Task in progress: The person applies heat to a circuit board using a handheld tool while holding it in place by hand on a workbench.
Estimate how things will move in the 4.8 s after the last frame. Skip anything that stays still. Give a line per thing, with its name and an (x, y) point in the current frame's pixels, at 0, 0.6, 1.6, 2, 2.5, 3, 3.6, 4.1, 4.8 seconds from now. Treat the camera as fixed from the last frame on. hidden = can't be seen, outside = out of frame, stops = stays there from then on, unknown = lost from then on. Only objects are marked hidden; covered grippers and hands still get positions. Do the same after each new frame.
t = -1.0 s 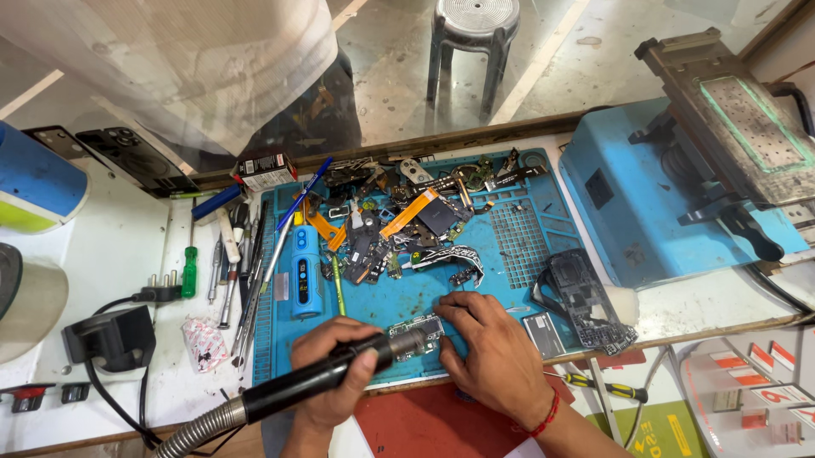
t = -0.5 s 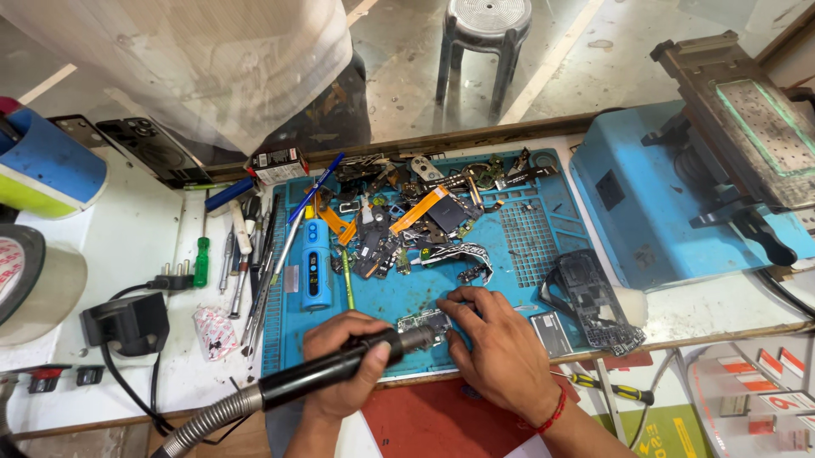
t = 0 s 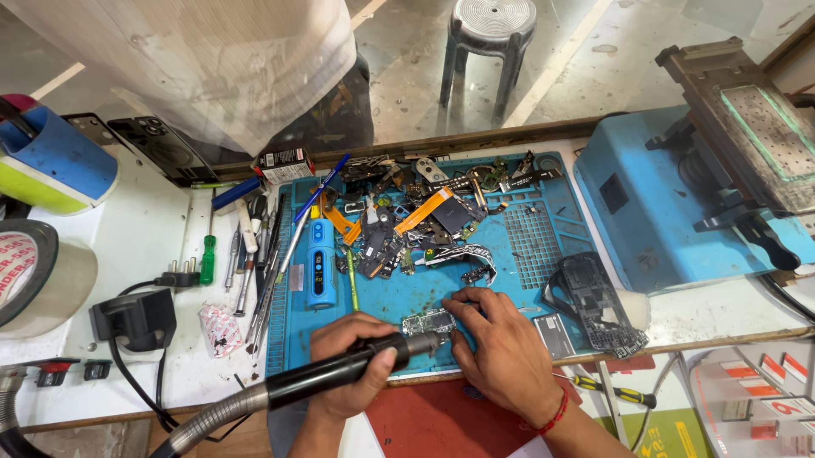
black hot air gun with hose: (337, 371) (321, 364) (322, 360) (325, 361) (322, 359) (315, 357) (323, 363) (337, 367) (341, 357)

